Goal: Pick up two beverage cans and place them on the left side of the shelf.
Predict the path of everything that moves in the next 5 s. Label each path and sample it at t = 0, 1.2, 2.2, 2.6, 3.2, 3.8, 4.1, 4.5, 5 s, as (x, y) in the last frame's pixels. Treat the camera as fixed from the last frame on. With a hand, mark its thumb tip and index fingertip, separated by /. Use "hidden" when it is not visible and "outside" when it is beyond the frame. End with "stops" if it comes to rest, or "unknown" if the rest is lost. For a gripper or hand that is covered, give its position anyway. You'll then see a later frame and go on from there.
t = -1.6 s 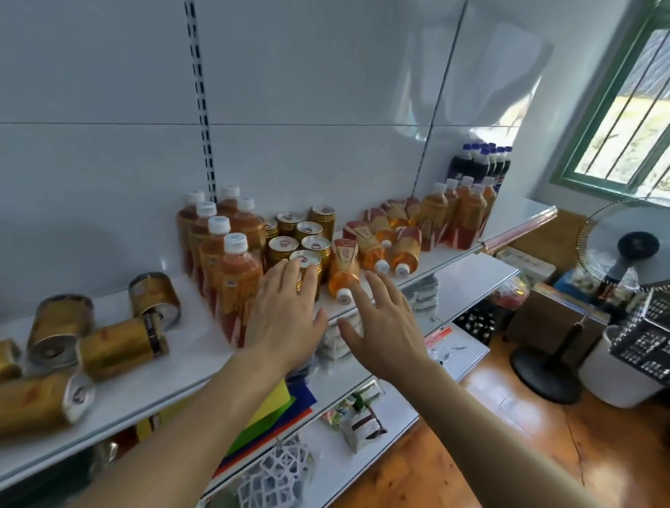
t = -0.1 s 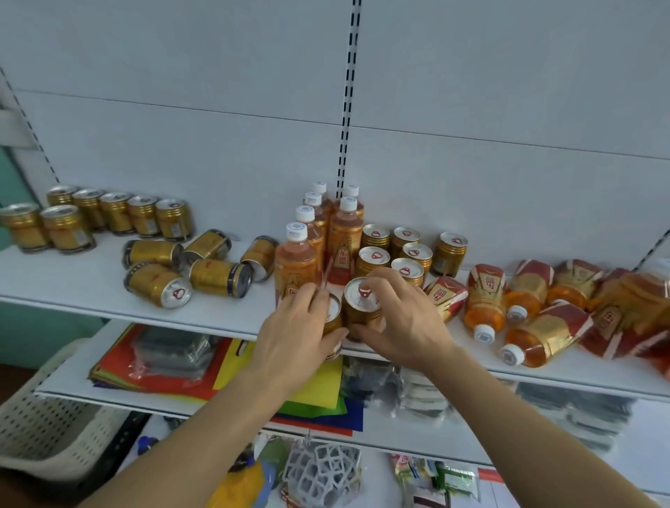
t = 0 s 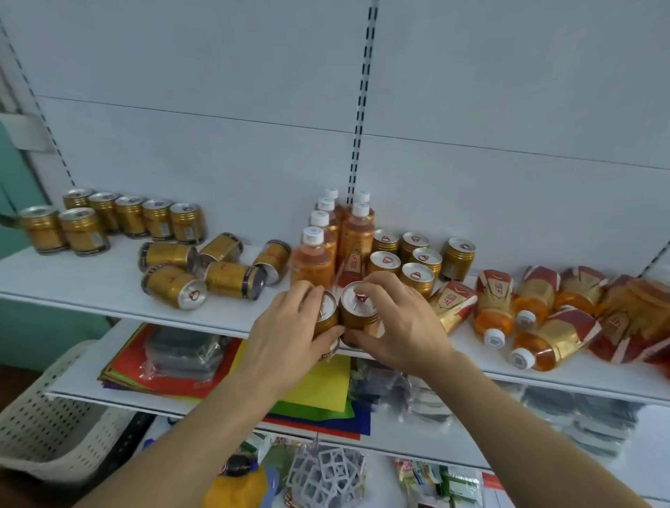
gold beverage can: (326, 318) outside (56, 243) (38, 247) stops
gold beverage can: (359, 312) (44, 257) (64, 246) stops
gold beverage can: (383, 265) (383, 265) (383, 265) (383, 265) (383, 265) (383, 265) (383, 265) (384, 267) (382, 278)
left hand: (343, 329)/(320, 288) outside (47, 243)/(50, 224) (66, 248)/(82, 224) (201, 330)/(220, 287) (388, 312)/(397, 267) (397, 301)/(398, 257) (385, 293)/(387, 266) (390, 292)/(385, 263)
right hand: (349, 333)/(360, 292) (42, 274)/(55, 245) (62, 257)/(87, 232) (73, 267)/(111, 240) (214, 357)/(261, 323) (393, 334)/(434, 300) (412, 310)/(442, 280) (406, 293)/(418, 275) (404, 287)/(416, 268)

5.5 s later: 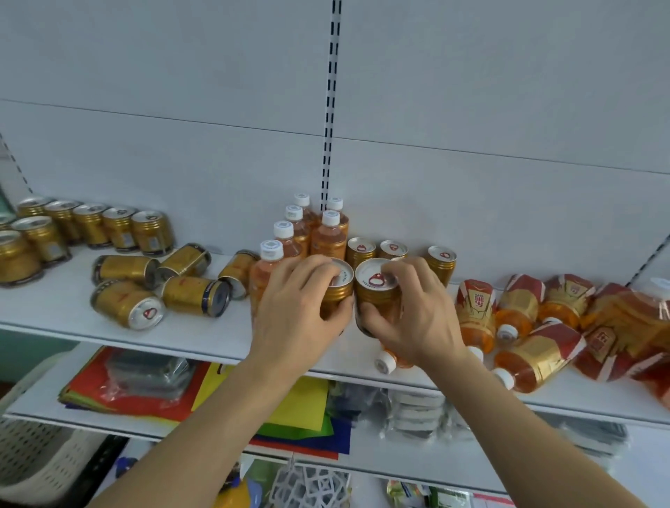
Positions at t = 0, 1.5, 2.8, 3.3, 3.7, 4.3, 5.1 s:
gold beverage can: (335, 288) (16, 272) (32, 268) stops
gold beverage can: (377, 294) (59, 262) (79, 245) stops
left hand: (345, 301)/(334, 277) (16, 278)/(13, 257) (99, 277)/(116, 250) (211, 373)/(231, 324) (334, 375)/(341, 319) (404, 297)/(405, 265) (415, 286)/(406, 260)
right hand: (367, 305)/(388, 275) (44, 269)/(78, 254) (117, 293)/(155, 263) (225, 389)/(284, 343) (351, 411)/(397, 364) (425, 304)/(450, 274) (426, 272)/(435, 258)

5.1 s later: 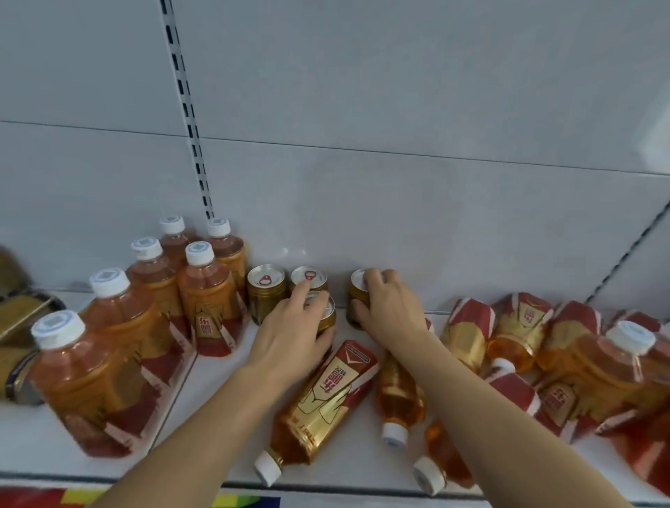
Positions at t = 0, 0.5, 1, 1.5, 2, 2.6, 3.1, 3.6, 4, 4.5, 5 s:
gold beverage can: (321, 312) (263, 302) outside outside outside outside outside stops
gold beverage can: (360, 296) (314, 296) (49, 436) outside outside outside outside stops
gold beverage can: (267, 291) (267, 291) (267, 291) (267, 291) (267, 291) (267, 291) (267, 291) (267, 291) (267, 291) (267, 291) (264, 276)
left hand: (335, 327)/(326, 292) (278, 318)/(256, 277) outside outside outside outside outside outside (198, 463)/(213, 372) (286, 345)/(280, 286) (296, 317)/(277, 272)
right hand: (356, 301)/(368, 282) (299, 311)/(323, 278) (17, 468)/(64, 405) outside outside outside outside outside/(110, 456) (227, 501)/(288, 431) (298, 345)/(334, 301) (314, 314)/(317, 280)

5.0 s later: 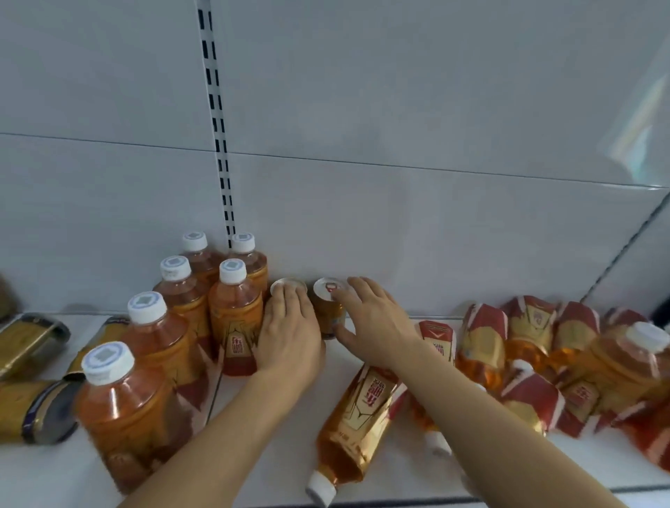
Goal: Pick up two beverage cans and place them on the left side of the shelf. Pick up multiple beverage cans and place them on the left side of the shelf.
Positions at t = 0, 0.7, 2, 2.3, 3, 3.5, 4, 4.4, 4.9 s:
gold beverage can: (285, 290) (334, 312) outside outside outside outside stops
gold beverage can: (328, 305) (364, 320) outside outside outside outside outside stops
left hand: (318, 330)/(295, 285) (340, 320)/(329, 296) outside outside outside outside outside outside outside
right hand: (336, 326)/(336, 292) (363, 329)/(369, 309) outside outside outside/(8, 379) outside outside outside/(8, 300) outside

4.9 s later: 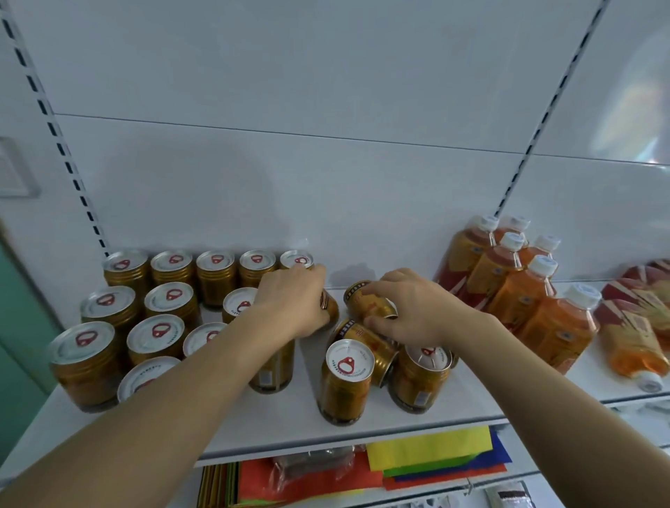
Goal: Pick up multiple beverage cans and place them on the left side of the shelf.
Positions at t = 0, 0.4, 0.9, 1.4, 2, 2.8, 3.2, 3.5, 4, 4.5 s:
gold beverage can: (326, 308) (312, 308) (312, 306) (314, 306) (320, 253) (307, 304) (330, 289) stops
gold beverage can: (368, 348) (361, 343) (350, 332) (353, 320) (356, 327) stops
gold beverage can: (368, 302) (368, 302) (368, 302) (368, 302) (368, 302) (368, 302) (368, 302) (389, 315) (372, 288) (372, 286)
left hand: (323, 309)/(317, 288) (328, 303)/(320, 274) (324, 308)/(319, 267) (328, 302)/(324, 269) (297, 251)/(289, 227) (313, 290)/(311, 287) (392, 306)/(386, 283) (396, 311)/(388, 300) (361, 274)/(363, 278) (384, 290)/(369, 270)
right hand: (366, 320)/(362, 293) (372, 353)/(396, 342) (364, 342)/(387, 326) (337, 321)/(340, 286) (325, 279)/(331, 233) (317, 295)/(322, 264) (407, 301)/(403, 283) (427, 312)/(415, 294) (411, 311)/(403, 295) (405, 321)/(390, 303)

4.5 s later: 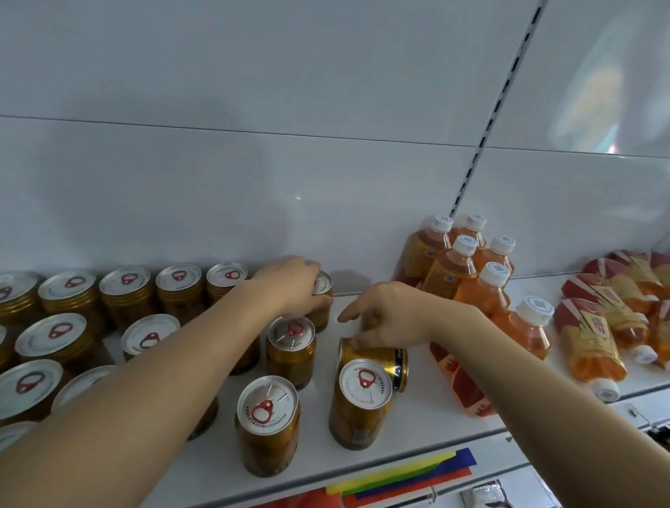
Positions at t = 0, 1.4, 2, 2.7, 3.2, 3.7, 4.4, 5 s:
gold beverage can: (26, 394) (26, 394) (26, 394) (26, 394) (26, 394) (26, 394) (26, 394) outside
gold beverage can: (375, 357) (332, 337) (328, 331) stops
gold beverage can: (54, 341) (54, 341) (54, 341) (54, 341) (54, 341) (43, 339) (26, 329) (24, 334)
left hand: (332, 302)/(318, 279) (339, 336)/(333, 313) (337, 338)/(332, 306) (294, 315)/(282, 277) (54, 343)/(58, 307) outside/(8, 359) (1, 345)/(4, 349) outside
right hand: (350, 341)/(337, 318) (365, 339)/(369, 308) (367, 298)/(368, 296) (316, 295)/(307, 259) (119, 352)/(149, 303) outside/(63, 335) outside/(53, 319) (27, 403)/(46, 413)

